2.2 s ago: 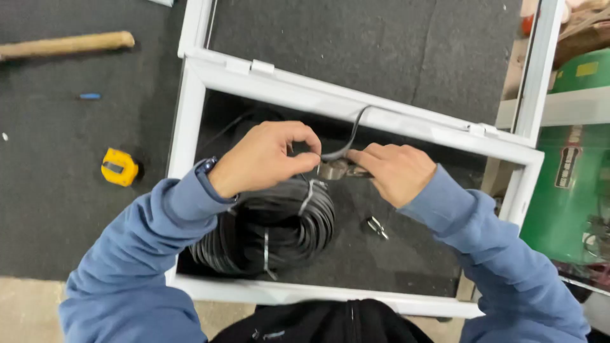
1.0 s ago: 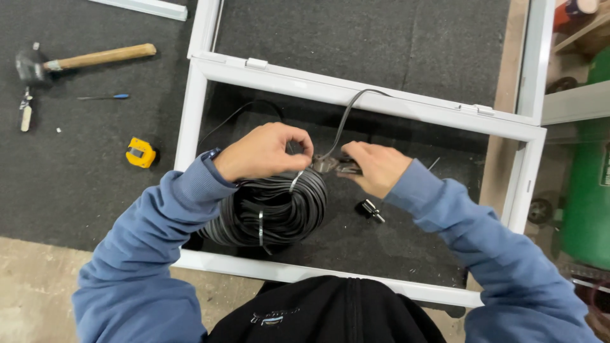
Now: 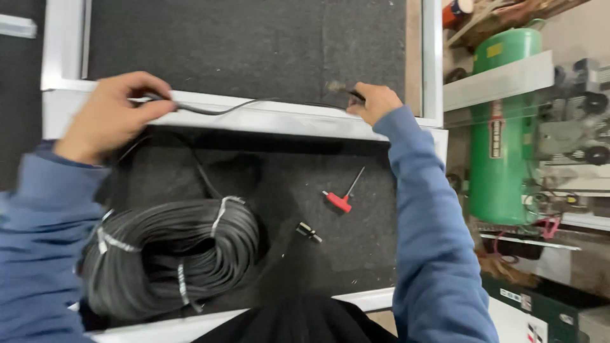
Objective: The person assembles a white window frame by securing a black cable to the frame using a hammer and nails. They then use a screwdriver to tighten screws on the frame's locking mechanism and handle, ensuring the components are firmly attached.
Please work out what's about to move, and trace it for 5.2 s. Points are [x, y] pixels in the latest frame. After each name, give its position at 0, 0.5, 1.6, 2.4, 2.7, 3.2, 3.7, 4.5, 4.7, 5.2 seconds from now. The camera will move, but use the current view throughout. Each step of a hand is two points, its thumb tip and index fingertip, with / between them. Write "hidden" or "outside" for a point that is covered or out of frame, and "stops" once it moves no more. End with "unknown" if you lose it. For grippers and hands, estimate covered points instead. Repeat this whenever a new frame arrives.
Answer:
metal end-cutting pincers: [351, 92] [313, 85] [355, 115] [403, 105] [395, 145] [305, 224] [123, 176] [121, 70] [104, 80] [104, 85]
long black rubber gasket strip: [254, 101] [230, 87] [239, 134] [272, 117] [250, 107] hidden hidden [244, 108] stops
loose end of coiled black rubber gasket: [138, 143] [138, 143] [138, 143] [138, 143] [138, 143] [67, 211] [70, 202] [103, 174] [85, 176] [76, 184]
left hand: [169, 109]/[168, 99] [147, 95]/[146, 89] [121, 131]/[128, 126] [94, 90]/[103, 66] [92, 122]/[102, 106] [82, 199]/[87, 186] [23, 210]/[22, 193] [72, 94]/[82, 92] [53, 89]/[65, 88] [53, 90]/[63, 89]
right hand: [349, 108]/[355, 100] [318, 105]/[320, 88] [358, 131]/[362, 122] [395, 121]/[405, 110] [384, 159]/[387, 145] [295, 237]/[297, 228] [101, 200]/[106, 187] [121, 93]/[132, 84] [112, 100]/[118, 88] [116, 105]/[119, 89]

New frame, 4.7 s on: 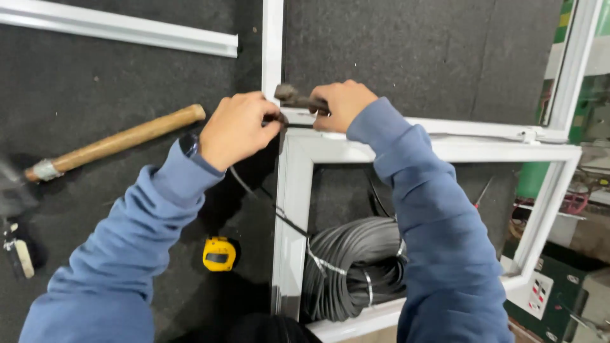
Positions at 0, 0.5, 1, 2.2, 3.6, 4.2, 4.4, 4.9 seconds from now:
metal end-cutting pincers: [305, 102] [300, 106] [304, 107] [341, 270] [348, 326] [342, 339] [341, 336] [294, 314]
loose end of coiled black rubber gasket: [243, 183] [238, 191] [237, 191] [266, 248] [314, 283] [311, 304] [311, 307] [285, 288]
left hand: [281, 122]/[281, 117] [280, 124]/[278, 118] [276, 127]/[269, 125] [294, 299]/[295, 280] outside/[314, 333] outside outside outside
right hand: [317, 127]/[315, 110] [316, 130]/[312, 109] [317, 127]/[315, 107] [368, 271]/[336, 247] [365, 333]/[355, 313] outside/[354, 329] outside/[355, 328] [308, 319]/[307, 306]

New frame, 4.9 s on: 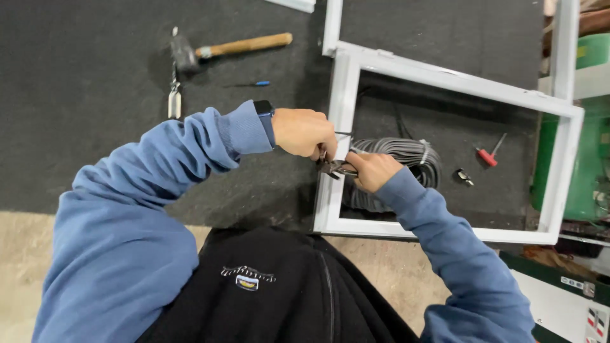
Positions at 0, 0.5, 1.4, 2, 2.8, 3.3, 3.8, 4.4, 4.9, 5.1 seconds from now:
metal end-cutting pincers: [341, 169] [324, 161] [375, 53] [359, 49] [352, 50] [354, 48] [355, 46] [400, 114] [308, 186] [310, 200]
loose end of coiled black rubber gasket: [338, 133] [306, 127] stops
short black rubber gasket piece: hidden [295, 152] [362, 53] [352, 54] [349, 54] [351, 55] [354, 53] [352, 111] [275, 186] [261, 192]
left hand: [312, 158]/[326, 161] [305, 173]/[310, 148] [356, 44]/[357, 43] [343, 44]/[340, 48] [340, 43]/[337, 47] [343, 45]/[338, 48] [349, 53]/[345, 50] [349, 115]/[349, 110] [282, 193]/[285, 186] [269, 195]/[272, 187]
right hand: [352, 173]/[352, 163] [325, 165]/[327, 161] [377, 61]/[379, 54] [364, 55]/[366, 55] [362, 56]/[365, 54] [362, 55]/[366, 51] [362, 54]/[368, 49] [377, 125]/[377, 121] [306, 194]/[300, 186] [313, 204]/[301, 183]

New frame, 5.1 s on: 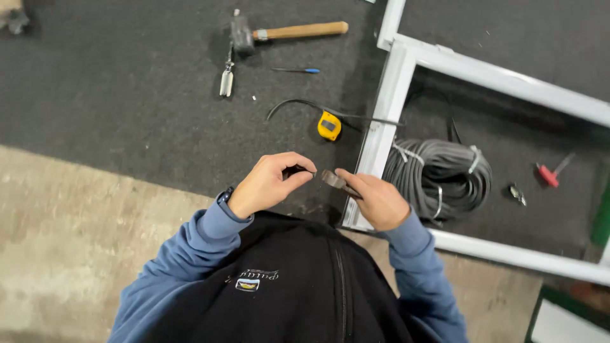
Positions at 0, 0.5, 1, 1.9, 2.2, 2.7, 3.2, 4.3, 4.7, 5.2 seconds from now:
metal end-cutting pincers: [347, 187] [299, 181] [277, 179] [268, 158] [274, 161] [274, 161] hidden hidden hidden hidden
flat screwdriver with black and cream handle: [230, 61] [230, 61] [230, 61] [213, 95] [315, 166] [510, 256] [499, 234] [483, 67] [474, 86] [472, 79]
short black rubber gasket piece: [301, 171] [252, 160] [232, 151] [210, 109] [307, 177] [382, 150] hidden [414, 45] stops
left hand: [308, 174]/[313, 167] [257, 165]/[263, 160] [235, 155]/[240, 153] [230, 118]/[219, 102] [318, 182]/[316, 165] [380, 153]/[383, 147] [416, 24]/[419, 21] [412, 45]/[413, 47] [410, 42]/[415, 46] [406, 45]/[418, 47]
right hand: [349, 191]/[340, 168] [309, 190]/[290, 158] [275, 185]/[268, 164] [266, 181]/[278, 153] [313, 204]/[324, 183] [513, 288]/[518, 274] [521, 258]/[513, 239] [558, 78]/[535, 58] [547, 100]/[528, 77] [550, 85]/[524, 69]

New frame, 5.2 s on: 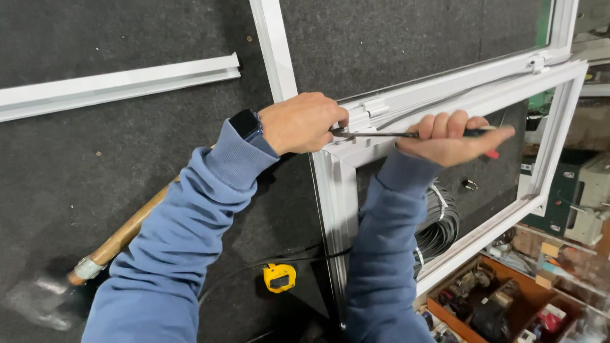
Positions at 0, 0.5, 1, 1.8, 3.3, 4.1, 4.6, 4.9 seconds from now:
flat screwdriver with black and cream handle: [415, 135] [419, 130] [419, 138] [409, 133] [421, 138] [408, 136] [401, 137] [396, 137]
left hand: [323, 134]/[338, 126] [317, 130]/[333, 125] [322, 129]/[332, 127] [323, 131]/[330, 128] [309, 132]/[318, 129] [305, 135]/[303, 133] [297, 135]/[306, 135] [297, 134]/[302, 132]
right hand: [509, 139]/[476, 123] [508, 128]/[477, 120] [510, 149]/[486, 124] [501, 132]/[473, 115] [506, 133]/[488, 130] [493, 129]/[467, 128] [493, 128]/[466, 126] [483, 122]/[457, 122]

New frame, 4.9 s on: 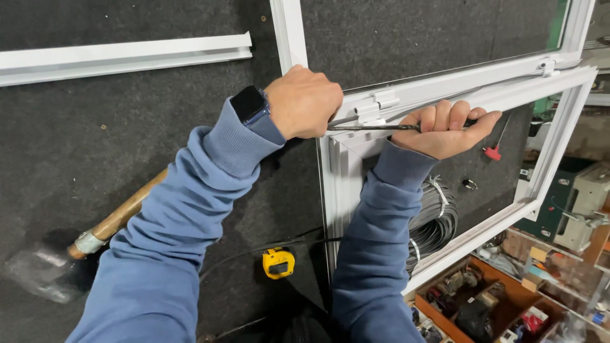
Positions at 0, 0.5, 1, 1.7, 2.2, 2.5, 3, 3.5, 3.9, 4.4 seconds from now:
flat screwdriver with black and cream handle: [411, 128] [419, 129] [314, 185] [278, 198] [352, 303] [485, 198] [403, 157] [386, 164] [385, 163] [421, 160]
right hand: [501, 117]/[475, 115] [512, 129]/[482, 129] [284, 182]/[293, 187] [225, 205]/[266, 217] [321, 290]/[341, 279] outside/[571, 248] [505, 191]/[455, 173] [490, 220]/[445, 188] [486, 203]/[436, 185] [536, 216]/[502, 179]

